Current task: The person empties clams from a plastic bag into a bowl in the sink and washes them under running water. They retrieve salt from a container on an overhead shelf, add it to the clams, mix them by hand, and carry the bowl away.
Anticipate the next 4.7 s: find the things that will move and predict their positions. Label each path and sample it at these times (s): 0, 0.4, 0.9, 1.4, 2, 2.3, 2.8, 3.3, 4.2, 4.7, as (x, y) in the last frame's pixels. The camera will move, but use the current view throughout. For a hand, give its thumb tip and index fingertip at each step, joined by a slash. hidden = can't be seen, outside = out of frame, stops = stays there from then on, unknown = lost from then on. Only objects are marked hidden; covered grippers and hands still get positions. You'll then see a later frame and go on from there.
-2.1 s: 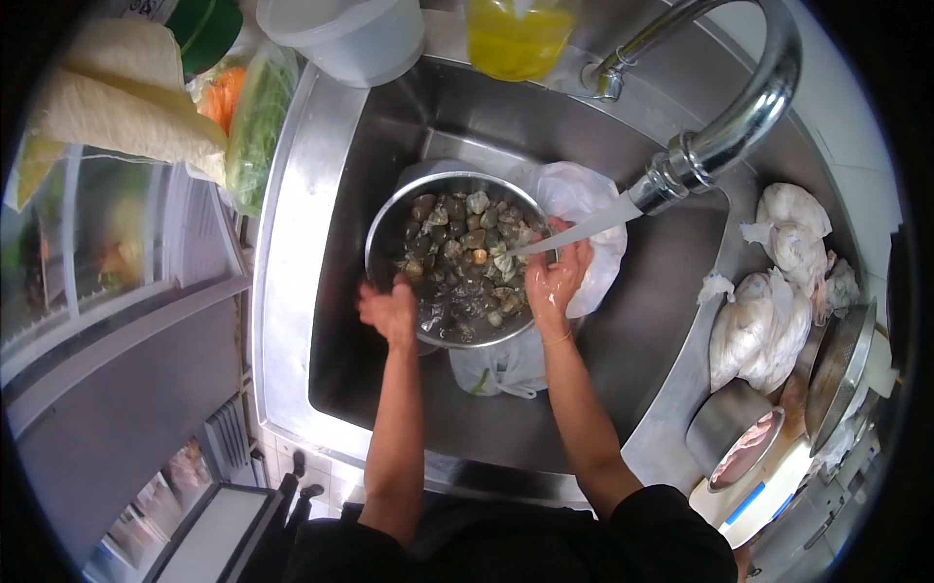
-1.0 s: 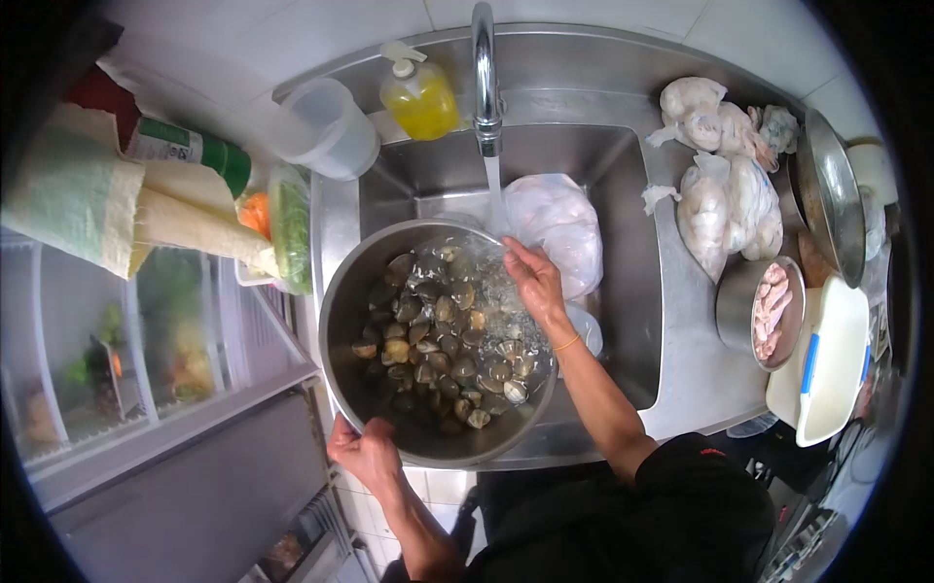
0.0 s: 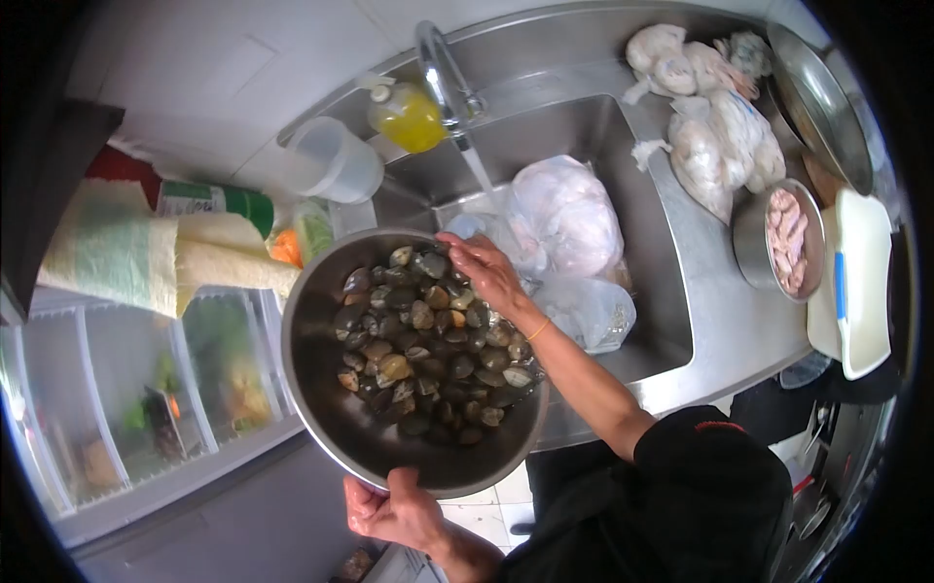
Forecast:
steel bowl of clams: (414, 363) (409, 367) (403, 367) (407, 365) (481, 298) (497, 277) (501, 291) (496, 284) stops
left hand: (400, 473)/(388, 472) (399, 476)/(388, 495) (413, 481)/(406, 505) (425, 485)/(417, 503) (427, 358)/(425, 356) (441, 320)/(442, 325) (464, 351)/(457, 352) (459, 338)/(448, 349) (417, 441)/(407, 419) (416, 459)/(407, 427)
right hand: (455, 251)/(443, 239) (442, 260)/(429, 250) (440, 253)/(424, 244) (443, 249)/(427, 239) (511, 219)/(508, 205) (536, 223)/(529, 205) (546, 253)/(530, 229) (565, 243)/(565, 245) unknown

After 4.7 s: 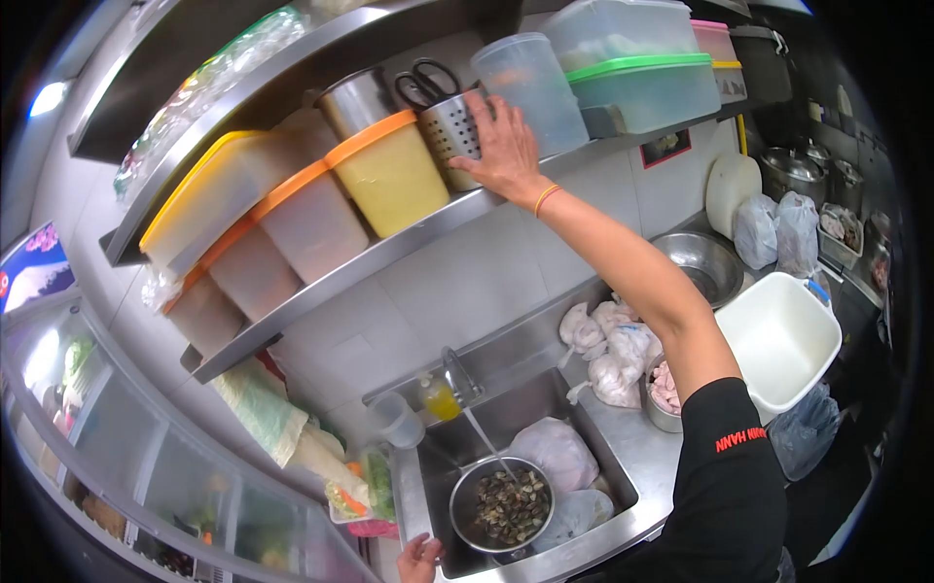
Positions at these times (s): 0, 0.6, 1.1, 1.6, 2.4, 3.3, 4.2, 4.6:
orange-lidded tub of yellow powder: (388, 175) (388, 175) (378, 162) (375, 160) (390, 175) (382, 180) stops
small steel pot: (358, 103) (358, 103) (337, 89) (336, 82) (357, 106) stops
left hand: (431, 541)/(428, 534) (406, 167)/(338, 140) (387, 123)/(335, 128) (380, 117)/(325, 123) (366, 198)/(344, 185) (324, 356)/(280, 328) (220, 302)/(160, 317) (216, 299)/(158, 316)
right hand: (461, 158)/(473, 96) (524, 132)/(541, 90) (527, 134)/(548, 95) (526, 134)/(546, 98) (518, 131)/(532, 102) stops

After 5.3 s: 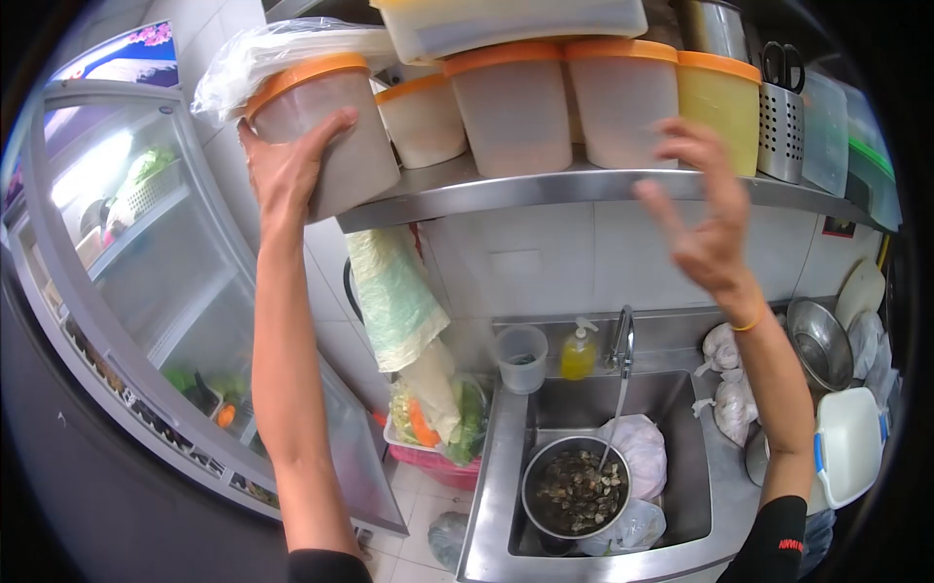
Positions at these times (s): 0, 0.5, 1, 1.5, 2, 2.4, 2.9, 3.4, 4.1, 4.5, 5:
orange-lidded tub of grey-brown powder: (327, 137) (206, 233) (187, 301) (180, 295) (323, 152) (394, 129) (451, 126) hidden hidden hidden hidden
pack of clear plastic bags: (285, 58) (163, 149) (137, 226) (124, 218) (270, 71) (359, 65) hidden hidden hidden hidden hidden
round translucent tub of white powder: (423, 125) (411, 129) (378, 129) (310, 177) (697, 383) (784, 432) (768, 422) (574, 474) (542, 544) (562, 564) (565, 580)
round orange lid: (412, 87) (397, 93) (361, 86) (304, 78) (745, 272) (815, 373) (785, 382) (606, 440) (548, 538) (564, 568) (572, 575)
left hand: (350, 118)/(258, 116) (205, 230)/(158, 211) (187, 302)/(139, 267) (190, 289)/(129, 258) (360, 132)/(239, 135) (429, 121)/(328, 111) (431, 143)/(408, 133) (504, 458)/(574, 438) (505, 521)/(529, 500) (548, 545)/(567, 531) (556, 568)/(559, 551)
right hand: (659, 180)/(667, 149) (384, 107)/(400, 74) (343, 108)/(378, 70) (270, 111)/(347, 54) (780, 381)/(838, 293) (828, 453)/(865, 383) (782, 437)/(823, 397) (597, 490)/(623, 423) (574, 572)/(507, 543) (633, 485)/(626, 454) (615, 372)/(609, 359)

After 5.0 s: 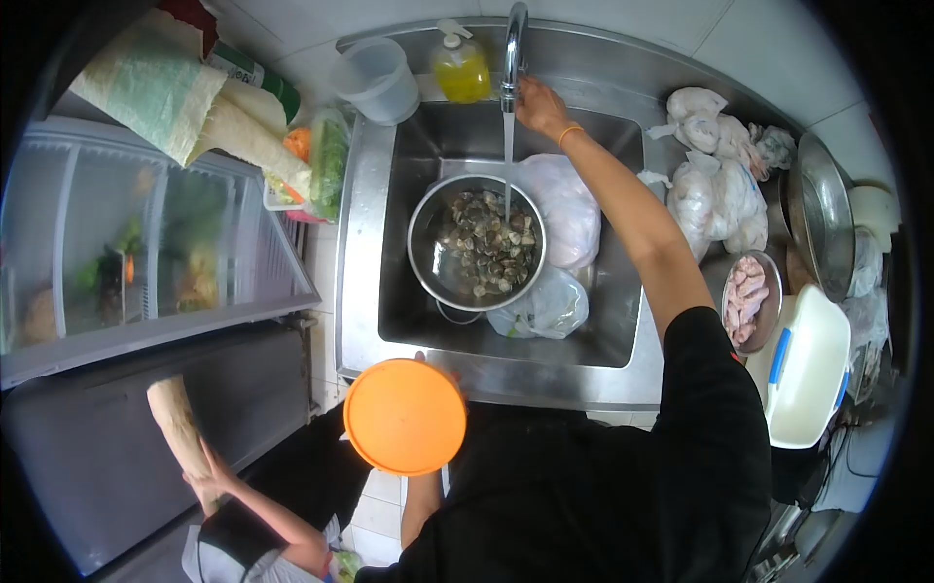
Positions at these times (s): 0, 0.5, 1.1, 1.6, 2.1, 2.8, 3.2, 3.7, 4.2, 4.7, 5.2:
round translucent tub of white powder: (407, 414) (406, 429) (415, 432) (417, 436) (419, 438) (419, 438) (422, 437) (426, 419) (390, 439) (400, 461) (357, 461)
round orange lid: (404, 417) (403, 433) (414, 434) (418, 439) (420, 442) (420, 442) (423, 441) (425, 418) (374, 449) (348, 373) (366, 360)
left hand: (401, 391)/(415, 359) (400, 397)/(412, 370) (397, 410)/(411, 383) (405, 408)/(413, 385) (403, 420)/(414, 388) (407, 423)/(416, 391) (413, 424)/(416, 394) (388, 432)/(403, 395) (365, 457)/(379, 418) (367, 472)/(379, 430) (335, 458)/(344, 420)
right hand: (517, 100)/(510, 81) (507, 108)/(505, 95) (498, 117)/(502, 97) (480, 115)/(499, 94) (477, 122)/(492, 91) (475, 115)/(493, 92) (485, 95)/(493, 86) (456, 253)/(455, 227) (406, 488)/(352, 411) (381, 402)/(321, 348) (385, 392)/(346, 337)

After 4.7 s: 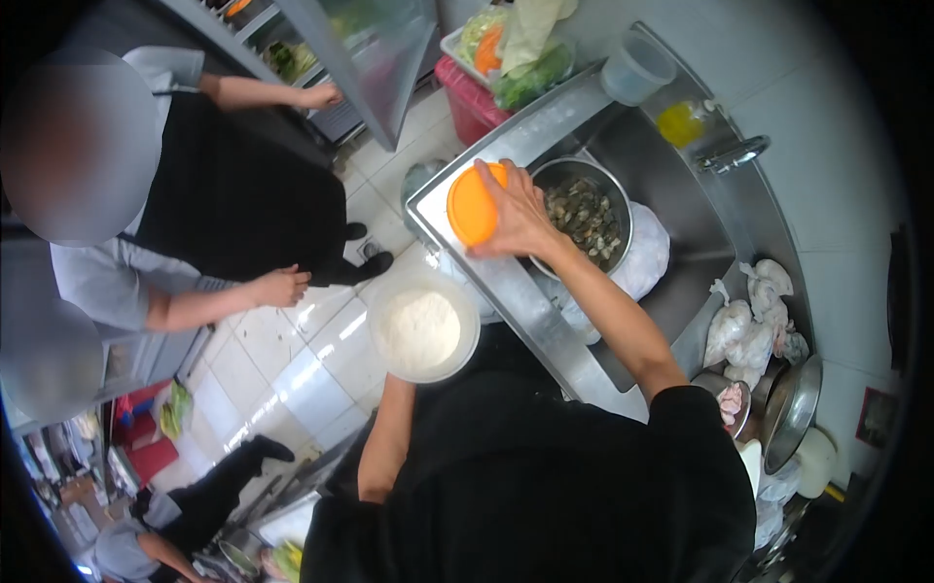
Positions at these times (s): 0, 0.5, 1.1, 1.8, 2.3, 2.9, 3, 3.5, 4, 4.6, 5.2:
round translucent tub of white powder: (423, 326) (369, 296) (447, 271) (600, 118) (532, 27) hidden hidden hidden hidden hidden hidden
round orange lid: (477, 204) (458, 217) (550, 255) (709, 102) outside hidden hidden hidden hidden hidden hidden
left hand: (381, 312)/(425, 282) (352, 274)/(394, 246) (405, 266)/(447, 246) (591, 207)/(492, 51) (534, 124)/outside unknown
right hand: (474, 255)/(479, 163) (446, 256)/(459, 184) (552, 320)/(536, 196) (739, 68)/(663, 51) (578, 40)/outside unknown

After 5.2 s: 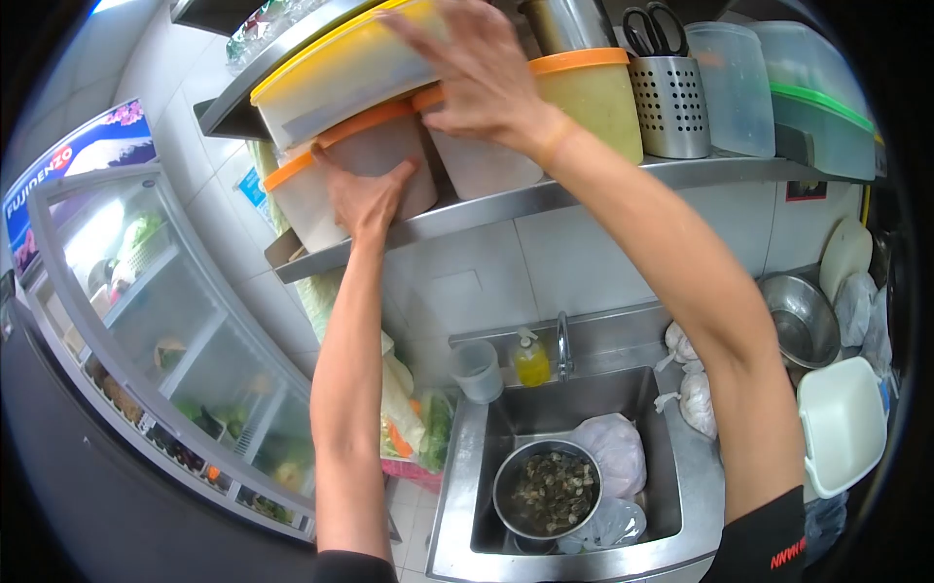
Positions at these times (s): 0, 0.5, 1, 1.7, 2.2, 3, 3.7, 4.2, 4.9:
orange-lidded tub of yellow powder: (591, 102) (591, 102) (591, 102) (591, 102) (591, 102) (583, 106) (557, 72) (526, 71) (513, 88)
small steel pot: (569, 25) (569, 25) (569, 25) (569, 25) (569, 25) (572, 17) outside outside outside
perforated steel utensil holder with scissors: (670, 106) (670, 106) (670, 106) (670, 106) (670, 106) (669, 99) (674, 100) (657, 100) (614, 101)
orange-lidded translucent tub: (379, 160) (366, 162) (401, 151) (401, 151) (401, 151) (401, 151) hidden hidden hidden
orange-lidded translucent tub with white contents: (485, 153) (485, 153) (487, 128) (482, 139) (480, 134) (480, 134) hidden hidden hidden
long plastic box with yellow lid: (347, 73) (333, 62) (328, 71) (331, 81) (398, 56) stops
left hand: (412, 161)/(311, 152) (384, 163)/(301, 143) (525, 134)/(417, 112) (504, 136)/(437, 118) (429, 125)/(358, 90) (639, 110)/(530, 61) (617, 57)/(524, 33) (576, 36)/(475, 27) (561, 55)/(460, 44)
right hand: (434, 76)/(400, 8) (408, 54)/(351, 7) (417, 61)/(359, 6) (403, 86)/(351, 25) (508, 17)/outside (669, 122)/(705, 68) (678, 120)/(705, 76) (653, 130)/(686, 88) (600, 141)/(614, 87)

